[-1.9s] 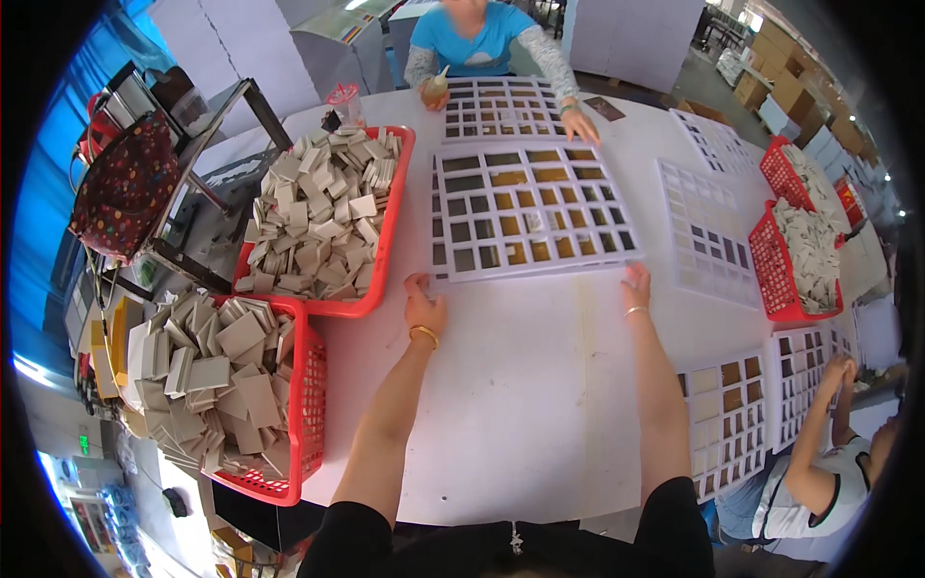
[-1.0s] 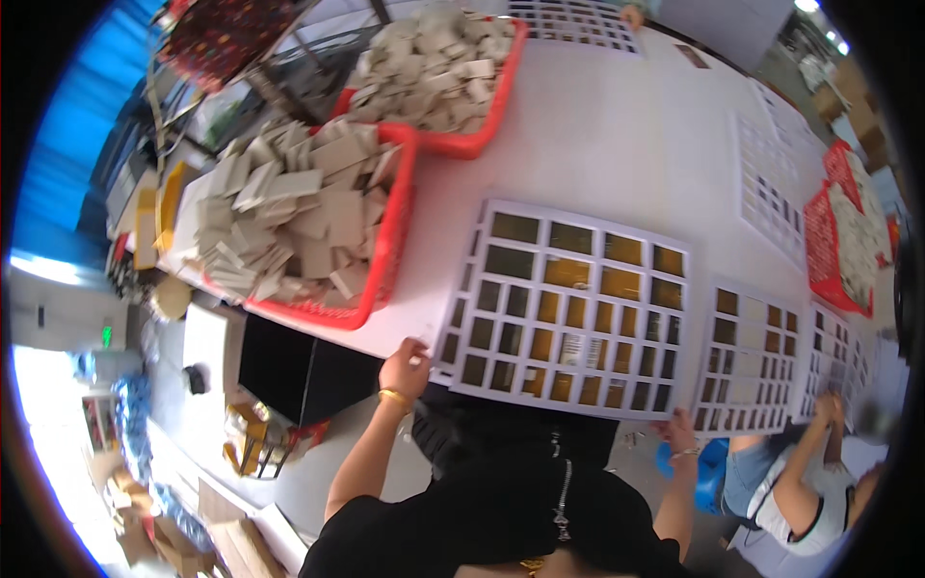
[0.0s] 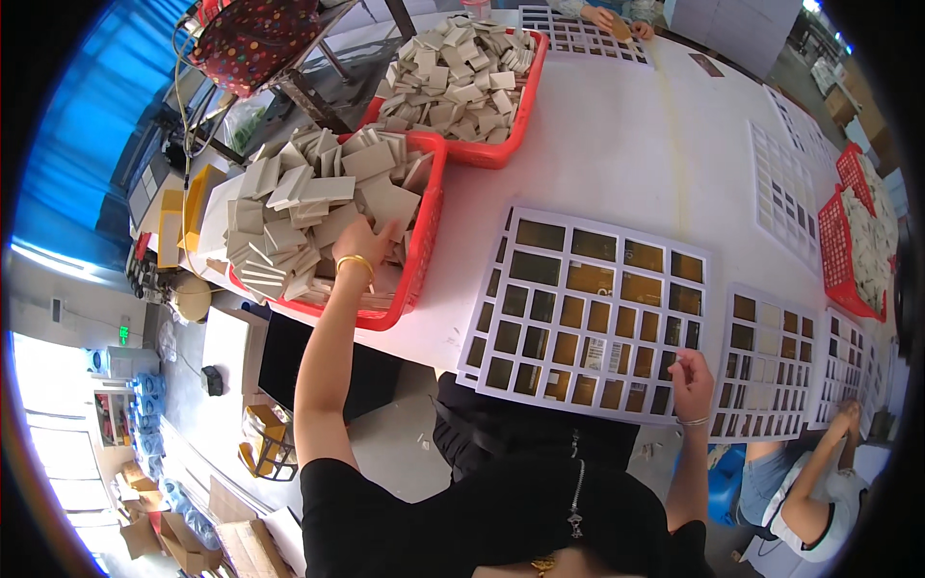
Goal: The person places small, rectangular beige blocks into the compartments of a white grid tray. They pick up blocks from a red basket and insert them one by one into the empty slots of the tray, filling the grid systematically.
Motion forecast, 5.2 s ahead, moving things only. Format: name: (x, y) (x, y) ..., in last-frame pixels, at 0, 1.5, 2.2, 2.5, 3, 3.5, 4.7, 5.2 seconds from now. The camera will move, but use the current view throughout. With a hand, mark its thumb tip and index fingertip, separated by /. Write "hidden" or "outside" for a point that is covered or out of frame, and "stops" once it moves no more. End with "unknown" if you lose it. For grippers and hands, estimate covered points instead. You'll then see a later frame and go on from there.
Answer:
large beige tile: hidden (619, 242) (589, 244) (585, 248) (588, 250) (587, 248) (595, 243) (595, 243)
left hand: (392, 224)/(370, 224) (573, 263)/(563, 257) (572, 251)/(569, 246) (495, 110)/(489, 94) (481, 103)/(470, 84) (437, 91)/(437, 101) (588, 271)/(590, 280) (572, 288)/(578, 291)
right hand: (678, 366)/(679, 353) (632, 242)/(639, 233) (600, 250)/(599, 247) (592, 269)/(593, 266) (589, 281)/(595, 265) (589, 276)/(594, 265) (598, 269)/(607, 264) (600, 279)/(617, 264)

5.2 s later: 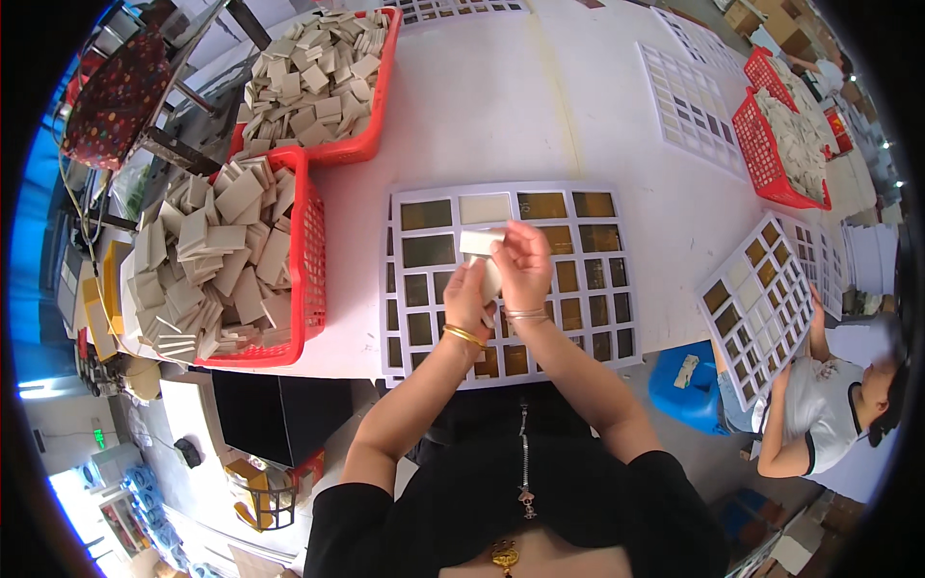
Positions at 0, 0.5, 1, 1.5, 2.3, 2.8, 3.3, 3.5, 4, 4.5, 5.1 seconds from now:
small beige tile: (481, 241) (510, 283) hidden hidden (507, 282) (507, 282) (507, 282) (507, 282) (507, 282) (507, 282) (519, 279)
small beige tile: hidden hidden hidden hidden (538, 274) (517, 320) (511, 321) (511, 322) (509, 322) (511, 320) (521, 319)
handful of small beige tiles: (484, 279) (452, 288) (469, 302) (466, 301) (464, 291) (464, 297) (481, 325) (481, 323) (481, 324) (481, 324) (490, 321)
left hand: (473, 261)/(482, 261) (452, 274)/(455, 267) (475, 282)/(470, 275) (470, 276)/(457, 267) (471, 275)/(467, 270) (472, 278)/(469, 270) (500, 308)/(499, 294) (474, 310)/(473, 296) (463, 299)/(472, 281) (445, 284)/(450, 270) (425, 352)/(415, 330)
right hand: (498, 244)/(512, 224) (514, 279)/(508, 273) (484, 284)/(478, 271) (481, 278)/(474, 274) (548, 264)/(544, 257) (525, 313)/(526, 307) (519, 319)/(520, 307) (521, 320)/(521, 309) (521, 324)/(522, 321) (528, 329)/(522, 314) (636, 304)/(646, 294)

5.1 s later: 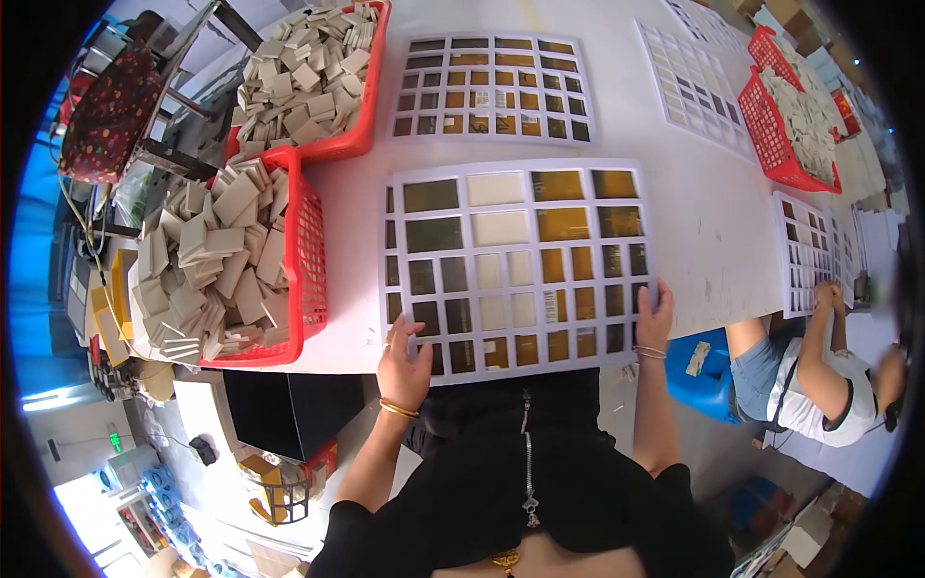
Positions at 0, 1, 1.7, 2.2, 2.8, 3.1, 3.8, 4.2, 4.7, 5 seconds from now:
white grid tray: (523, 270) (684, 256) (796, 237) stops
large beige tile: (500, 228) (684, 230) (687, 226) (687, 226) (687, 226) (687, 226) (687, 226) (687, 226) hidden hidden
large beige tile: (496, 189) (685, 202) (687, 200) (687, 200) (687, 200) (687, 200) (687, 200) (687, 200) hidden hidden
small beige tile: (520, 269) hidden hidden (694, 248) (694, 248) (694, 248) (694, 248) hidden hidden hidden
small beige tile: (488, 272) hidden hidden (678, 249) (678, 249) (678, 249) (678, 249) hidden hidden hidden
small beige tile: (523, 309) hidden hidden (693, 279) (693, 279) (693, 279) (693, 279) hidden hidden hidden
large beige tile: hidden hidden hidden (457, 285) (472, 227) stops
large beige tile: hidden hidden (248, 273) (512, 237) (543, 184) (481, 186) (468, 193) stops
small beige tile: hidden hidden hidden hidden hidden hidden hidden (407, 273) (478, 266) (533, 267)
left hand: (426, 346)/(416, 324) (296, 282)/(269, 266) (233, 283)/(219, 284) (438, 274)/(428, 257) (456, 224)/(453, 213) (439, 228)/(437, 221) (414, 218)/(416, 217) (400, 242)/(392, 229) (398, 172)/(388, 161) (343, 134)/(331, 103)
right hand: (643, 290)/(654, 280) (702, 228)/(715, 209) (578, 257)/(575, 239) (524, 244)/(524, 233) (559, 196)/(566, 179) (499, 182)/(493, 173) (484, 193)/(480, 188) (476, 211)/(470, 202) (484, 269)/(487, 261) (541, 270)/(544, 262)

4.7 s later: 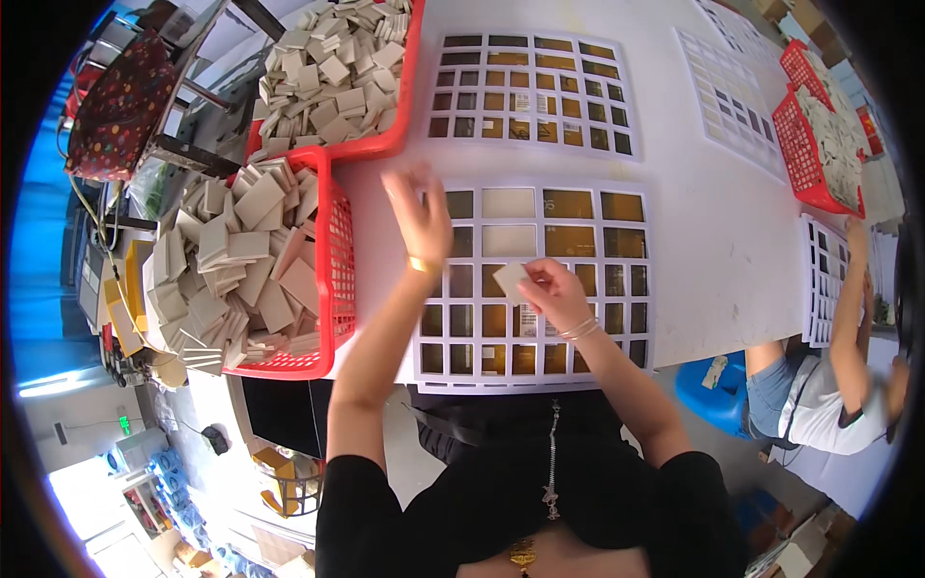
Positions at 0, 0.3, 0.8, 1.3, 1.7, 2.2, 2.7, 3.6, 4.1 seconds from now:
small beige tile: (513, 282) (568, 286) (621, 280) (591, 272) (499, 281) stops
small beige tile: hidden hidden hidden hidden (323, 80) (444, 243) (526, 267) (522, 284) (522, 284)
handful of small beige tiles: hidden hidden hidden (312, 92) (345, 112) (446, 307) (461, 317) (451, 338) (460, 337)
left hand: (434, 181)/(423, 169) (369, 132)/(356, 98) (372, 126)/(369, 105) (331, 82)/(297, 89) (323, 88)/(320, 88) (432, 259)/(442, 253) (467, 298)/(463, 291) (437, 298)/(448, 295) (431, 292)/(437, 285)
right hand: (520, 285)/(522, 276) (577, 290)/(580, 281) (628, 280)/(630, 274) (598, 279)/(605, 252) (503, 275)/(503, 266) (495, 271)/(493, 258) (536, 262)/(536, 246) (537, 320)/(538, 312) (488, 354)/(492, 338)

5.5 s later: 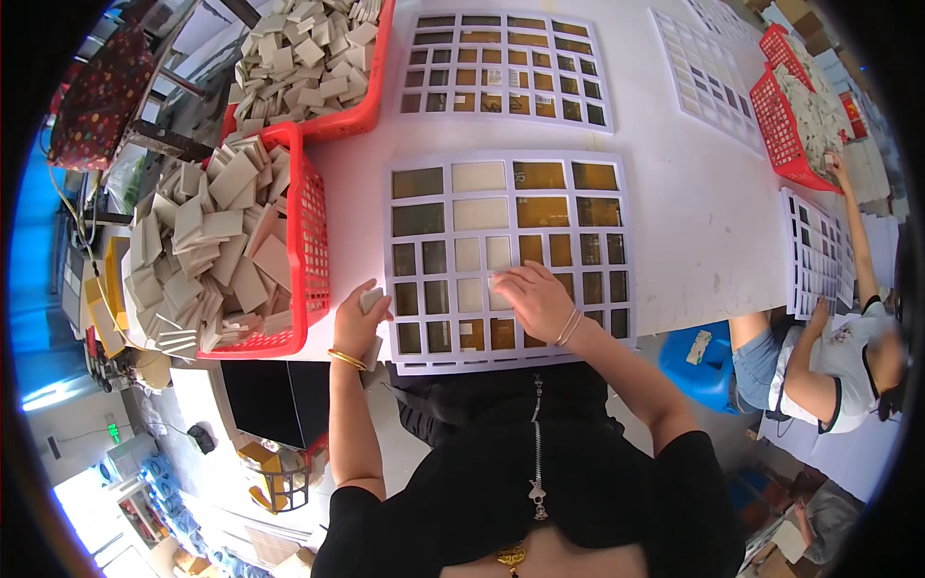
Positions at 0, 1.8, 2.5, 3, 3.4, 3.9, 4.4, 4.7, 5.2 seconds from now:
handful of small beige tiles: (371, 321) (534, 280) (428, 283) (454, 290) (441, 303) (470, 305) stops
left hand: (387, 299)/(376, 283) (547, 251)/(553, 249) (412, 277)/(427, 264) (450, 273)/(464, 278) (443, 299)/(435, 287) (468, 301)/(465, 293) (463, 315)/(460, 310) (281, 248)/(272, 224) (280, 272)/(267, 262)
right hand: (515, 304)/(499, 289) (629, 278)/(634, 253) (508, 253)/(506, 249) (479, 282)/(470, 259) (479, 255)/(473, 246) (471, 260)/(466, 258) (475, 275)/(472, 275) (477, 278)/(474, 277) (476, 283)/(470, 278)

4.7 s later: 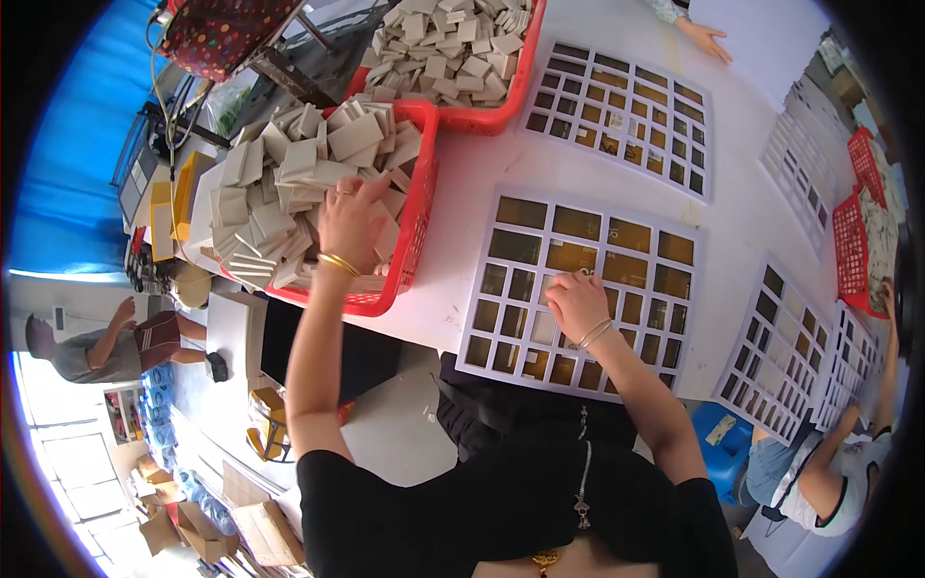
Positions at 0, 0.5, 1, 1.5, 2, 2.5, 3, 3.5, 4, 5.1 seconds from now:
white grid tray: (582, 296) (582, 296) (582, 296) (582, 296) (582, 296) (582, 296) (580, 297) (583, 291) (583, 291) (620, 304)
handful of small beige tiles: (543, 328) (543, 328) (543, 328) (543, 328) (543, 328) (543, 328) (543, 329) (543, 325) (543, 325) (580, 333)
small beige tile: (576, 297) (576, 297) (576, 297) (576, 297) (576, 297) (576, 297) (574, 297) (575, 291) (575, 291) (614, 303)
small beige tile: hidden hidden hidden (547, 291) (547, 291) (547, 291) (544, 295) (547, 288) (547, 288) (588, 297)
large beige tile: hidden hidden (536, 309) (554, 238) (568, 257) (566, 258) (559, 260) (565, 253) (565, 253) (607, 263)
large beige tile: hidden hidden (534, 261) (638, 222) (608, 215) (570, 223) (562, 223) (566, 218) (566, 218) (611, 229)
small beige tile: hidden hidden hidden hidden hidden hidden hidden (481, 68) (570, 323) (608, 339)
left hand: (382, 218)/(381, 192) (374, 239)/(363, 226) (523, 306)/(511, 290) (540, 222)/(532, 225) (550, 244)/(554, 236) (540, 183)/(544, 179) (475, 100)/(484, 89) (502, 66)/(481, 59) (524, 286)/(517, 260) (531, 309)/(513, 283)
right hand: (554, 303)/(552, 301) (552, 307)/(548, 300) (536, 281)/(535, 246) (647, 233)/(665, 208) (620, 220)/(632, 207) (586, 223)/(589, 215) (578, 234)/(576, 231) (573, 233)/(577, 211) (582, 323)/(581, 315) (704, 337)/(725, 332)

